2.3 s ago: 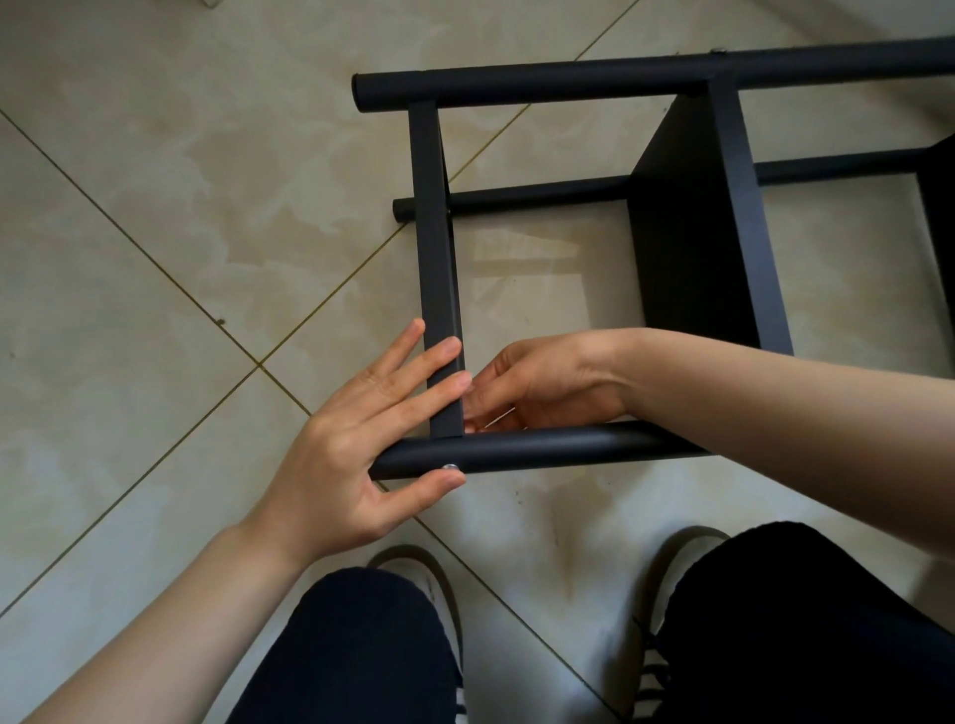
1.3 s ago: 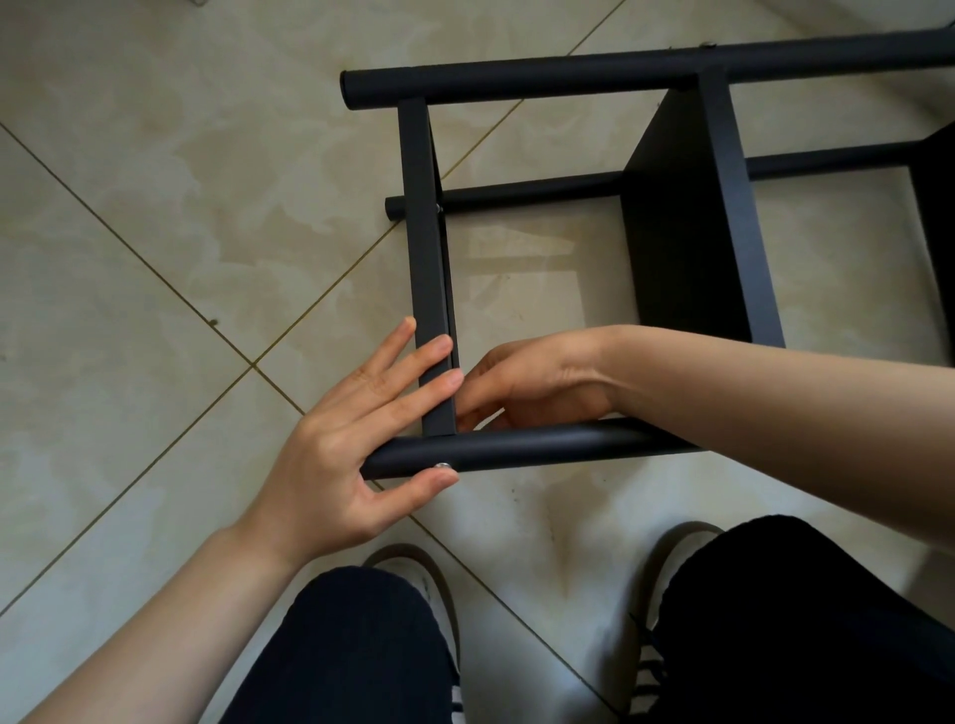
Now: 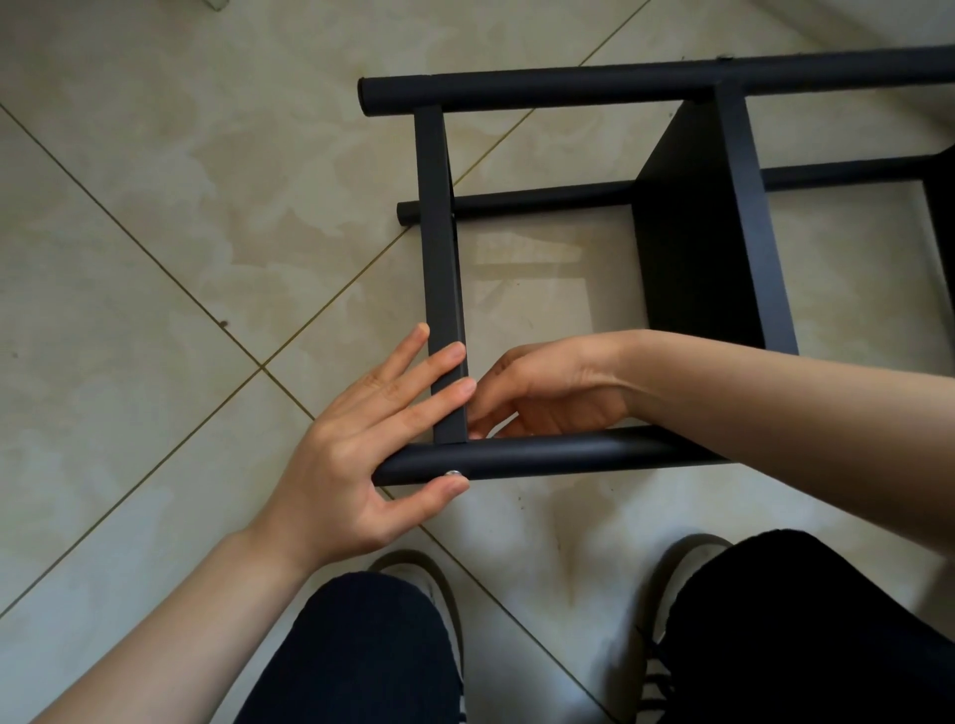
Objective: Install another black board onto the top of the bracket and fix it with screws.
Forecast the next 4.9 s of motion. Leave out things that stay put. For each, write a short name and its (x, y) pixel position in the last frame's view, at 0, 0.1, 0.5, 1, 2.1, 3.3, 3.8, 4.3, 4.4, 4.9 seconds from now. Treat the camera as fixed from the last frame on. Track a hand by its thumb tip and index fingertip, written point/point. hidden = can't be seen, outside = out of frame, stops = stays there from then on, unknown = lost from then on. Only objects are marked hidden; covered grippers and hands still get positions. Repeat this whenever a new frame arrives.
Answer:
black three-tier shelf rack: (707, 266) (706, 266) (706, 265) (707, 266) (706, 265) (712, 267) (736, 294) (795, 276) (821, 270) hidden
left hand: (470, 459)/(463, 373) (472, 458)/(461, 374) (472, 458)/(463, 375) (470, 461)/(463, 375) (472, 458)/(462, 372) (468, 469)/(470, 373) (467, 457)/(441, 397) (469, 415)/(463, 391) (473, 406)/(466, 377) unknown
right hand: (452, 421)/(444, 438) (459, 422)/(450, 438) (451, 420)/(446, 442) (451, 423)/(448, 443) (458, 427)/(448, 443) (480, 401)/(472, 431) (571, 455)/(569, 421) (631, 427)/(611, 413) (647, 421)/(629, 408) outside

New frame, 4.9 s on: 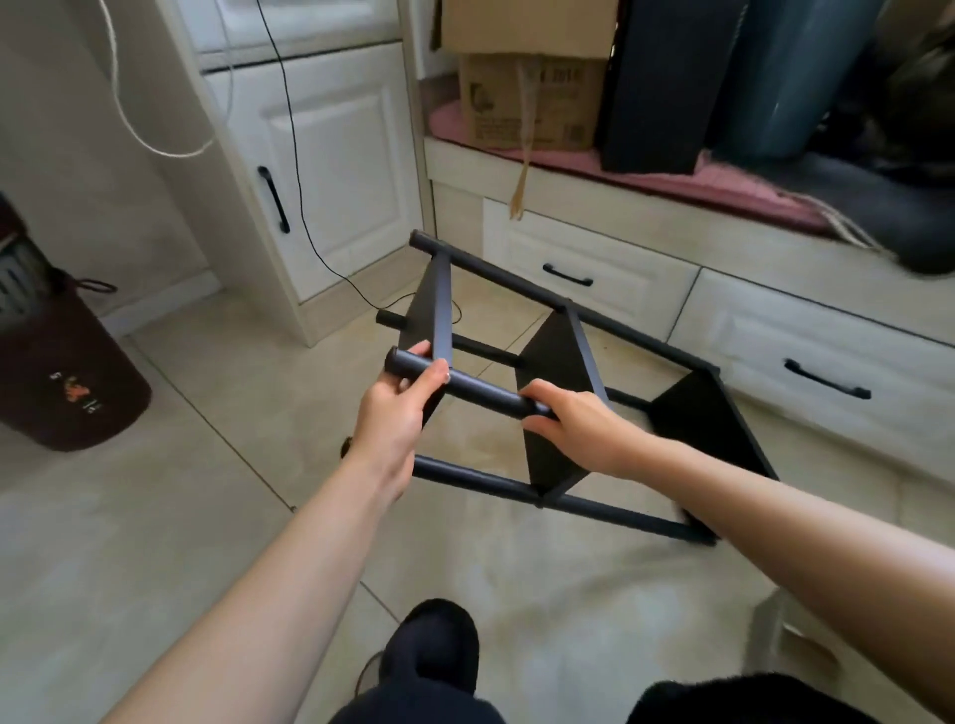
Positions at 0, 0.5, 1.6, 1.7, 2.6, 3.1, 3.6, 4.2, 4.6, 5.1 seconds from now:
black three-tier shelf rack: (560, 396) (586, 410) (673, 466) (672, 465) (656, 433) (703, 457) (838, 522) (774, 501) (777, 512) (832, 548)
left hand: (442, 363)/(433, 344) (604, 205)/(569, 157) (708, 372)/(736, 168) (679, 375)/(720, 181) (485, 281)/(474, 170) (503, 253)/(481, 177) (813, 322)/(909, 199) (871, 367)/(940, 272) (889, 382)/(934, 289) outside/(942, 287)
right hand: (522, 419)/(515, 404) (597, 386)/(592, 364) (821, 353)/(829, 336) (834, 343)/(855, 319) (829, 367)/(848, 372) (887, 459)/(893, 458) outside outside outside outside

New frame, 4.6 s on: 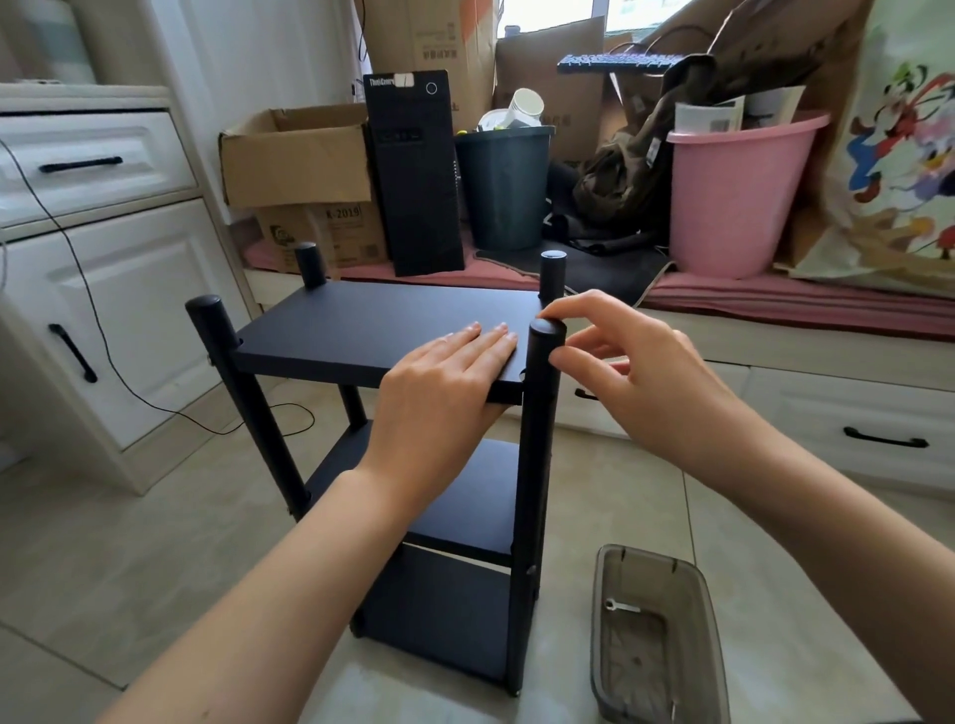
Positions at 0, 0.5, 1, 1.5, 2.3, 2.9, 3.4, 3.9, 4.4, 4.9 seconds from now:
black three-tier shelf rack: (455, 500) (447, 508) (469, 493) (496, 486) (512, 484) (502, 486) (465, 490) (451, 487) (443, 480) (437, 482)
long silver screw: hidden (678, 706) (678, 706) (678, 706) hidden hidden (620, 520) (602, 392) (579, 390) (582, 395)
left hand: (497, 397)/(494, 338) (557, 397)/(499, 337) (564, 382)/(522, 334) (565, 374)/(524, 339) (563, 372)/(520, 346) (564, 372)/(521, 346) (572, 383)/(527, 334) (511, 355)/(502, 393) (518, 356)/(533, 366) (516, 358)/(530, 366)
right hand: (548, 348)/(533, 317) (549, 346)/(531, 309) (631, 481)/(624, 476) (655, 665)/(655, 674) (650, 687)/(647, 682) (642, 663)/(641, 662) (621, 527)/(628, 525) (614, 410)/(619, 406) (587, 414)/(592, 403) (588, 418)/(596, 408)

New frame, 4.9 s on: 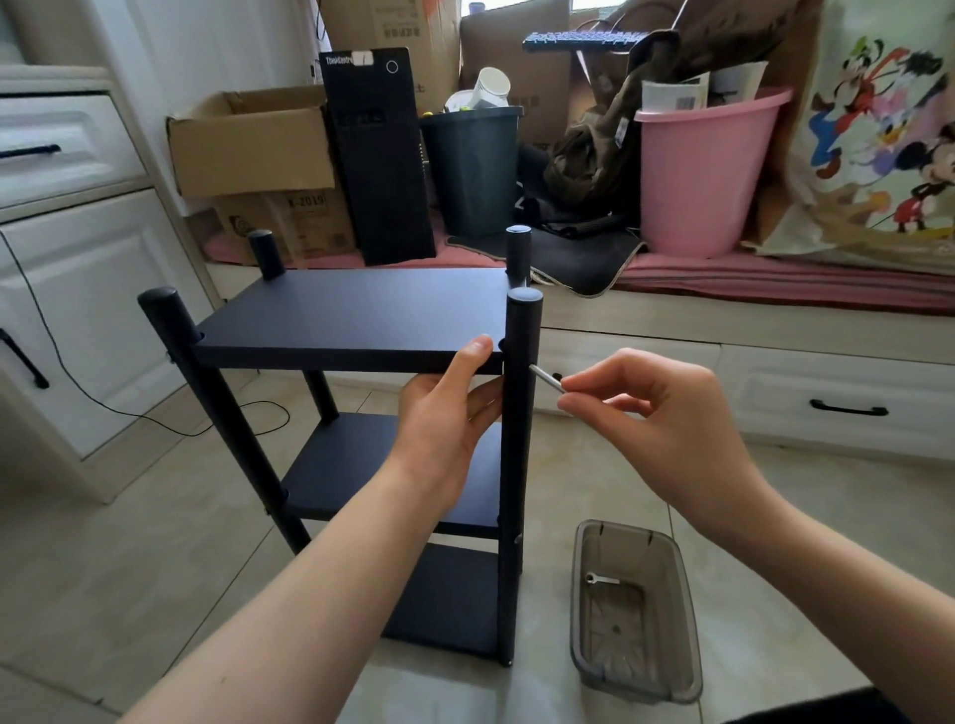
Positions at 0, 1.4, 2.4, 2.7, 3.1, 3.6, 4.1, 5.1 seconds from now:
black three-tier shelf rack: (406, 475) (406, 475) (403, 477) (402, 479) (401, 479) (402, 476) (418, 480) (447, 484)
long silver screw: (548, 379) (532, 369) (530, 368) (529, 368) hidden hidden hidden hidden
left hand: (483, 344)/(499, 352) (482, 344)/(500, 353) (483, 343)/(503, 353) (484, 342)/(507, 351) (483, 340)/(505, 351) (483, 339)/(500, 346) (481, 344)/(461, 389) (533, 357)/(494, 319)
right hand: (556, 402)/(563, 392) (531, 372)/(533, 369) (539, 375)/(546, 378) (523, 369)/(541, 357) (532, 366)/(543, 351) (529, 358)/(536, 331) (527, 366)/(523, 313) (601, 433)/(586, 437)

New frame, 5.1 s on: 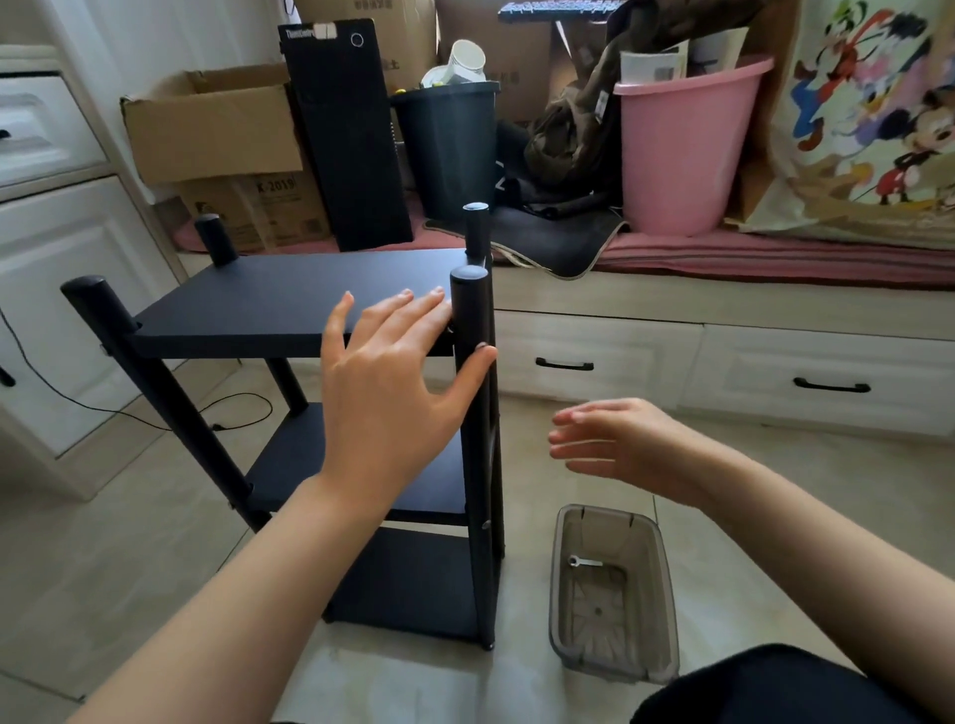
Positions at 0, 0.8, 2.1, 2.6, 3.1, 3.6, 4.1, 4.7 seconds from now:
black three-tier shelf rack: (395, 478) (437, 454) (438, 452) (390, 462) (298, 439) (133, 460) (120, 499) (271, 544)
left hand: (484, 344)/(448, 305) (489, 325)/(457, 304) (503, 330)/(470, 313) (498, 331)/(469, 202) (347, 258)/(314, 196) (52, 253)/outside outside (122, 622)/(74, 627)
right hand: (569, 419)/(555, 424) (602, 645)/(598, 641) (546, 489)/(543, 491) (498, 421)/(483, 434) (418, 370)/(412, 381) (261, 347)/(259, 360) (184, 369)/(186, 381) (259, 490)/(262, 499)

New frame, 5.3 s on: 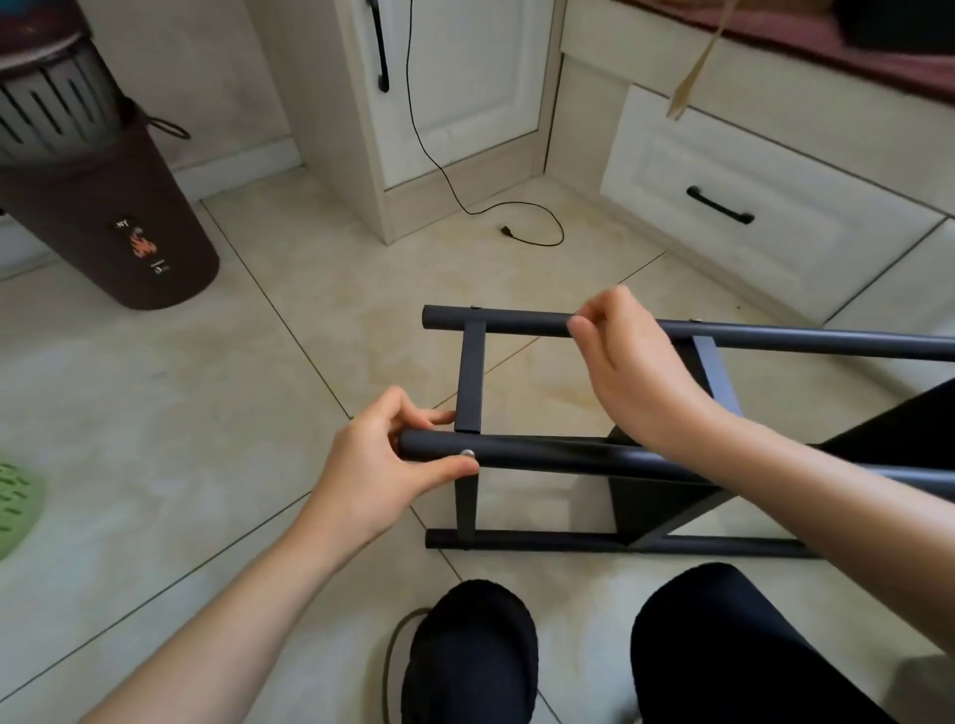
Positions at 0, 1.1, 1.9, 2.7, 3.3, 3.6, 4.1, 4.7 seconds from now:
black three-tier shelf rack: (671, 463) (615, 415) (631, 416) (633, 426) (637, 427) stops
long silver screw: (467, 454) (461, 465) (463, 482) (468, 503) stops
left hand: (474, 467)/(426, 438) (475, 494)/(465, 362) (528, 491)/(466, 343) (531, 506)/(468, 392) (494, 512)/(474, 389) (494, 506)/(473, 393) (496, 509)/(473, 405) (495, 511)/(471, 407)
right hand: (571, 313)/(578, 331) (449, 266)/(457, 295) (438, 291)/(458, 308) (429, 296)/(446, 317) (428, 296)/(443, 317) (426, 299)/(441, 319) (499, 382)/(513, 401) (512, 445)/(502, 446)

